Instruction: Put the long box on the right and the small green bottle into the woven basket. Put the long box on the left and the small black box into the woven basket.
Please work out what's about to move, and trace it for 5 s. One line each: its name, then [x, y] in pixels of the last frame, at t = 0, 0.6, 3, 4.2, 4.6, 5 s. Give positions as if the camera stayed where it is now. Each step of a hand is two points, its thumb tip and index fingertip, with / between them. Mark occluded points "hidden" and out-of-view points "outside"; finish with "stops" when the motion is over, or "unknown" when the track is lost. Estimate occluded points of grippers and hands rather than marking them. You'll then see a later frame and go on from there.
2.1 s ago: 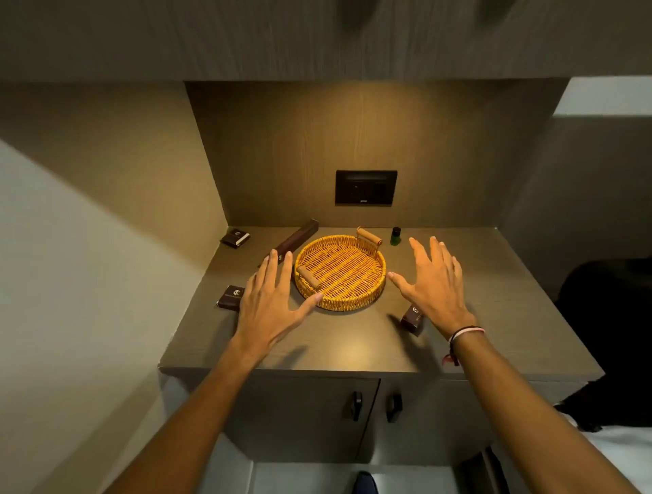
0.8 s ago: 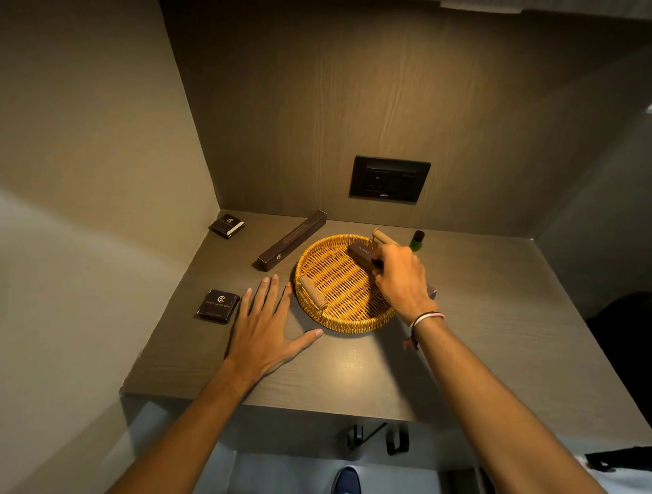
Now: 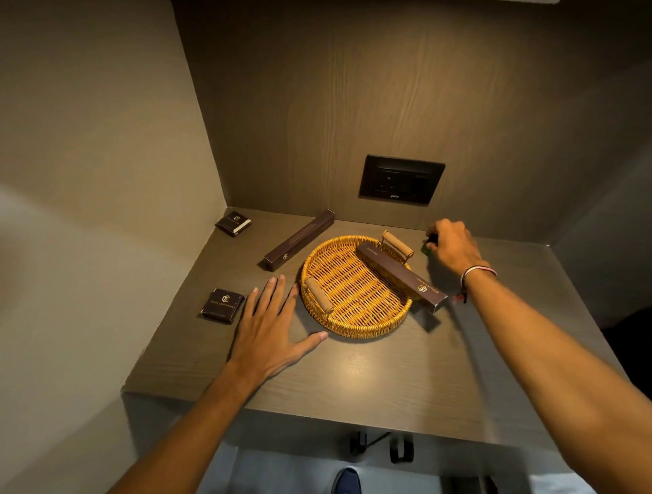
small green bottle: [432, 240] [351, 239] [334, 245] stops
long dark brown box: [300, 239] [300, 239] [351, 302] [355, 306] stops
small square black box: [222, 305] [222, 305] [222, 305] [228, 299] [258, 271] [380, 277]
left hand: [324, 335]/[295, 285] [325, 334]/[296, 284] [324, 333]/[295, 284] [239, 304]/[228, 290] [273, 283]/[265, 251] [381, 291]/[373, 260]
right hand: [428, 244]/[431, 235] [350, 245]/[349, 233] [363, 326]/[364, 301] [445, 297]/[447, 278] stops

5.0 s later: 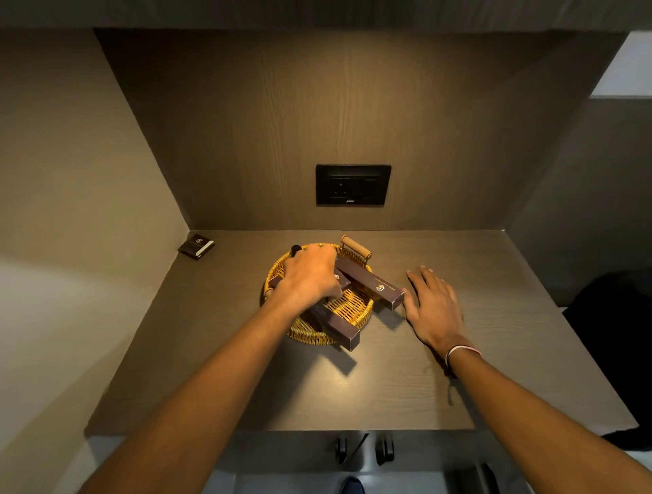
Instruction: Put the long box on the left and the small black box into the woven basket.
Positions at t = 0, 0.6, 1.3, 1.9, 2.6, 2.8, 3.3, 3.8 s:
small square black box: [339, 281] [348, 305] stops
small black box with white edge: [196, 245] [196, 245] [204, 247] [225, 272] [229, 265] [256, 240] [327, 283] [332, 288]
left hand: [340, 294]/[330, 265] [330, 279]/[322, 269] [209, 254]/[206, 245] [223, 273]/[221, 273] [233, 269]/[230, 261] [264, 248]/[262, 240] [329, 289]/[324, 266] [336, 295]/[327, 286]

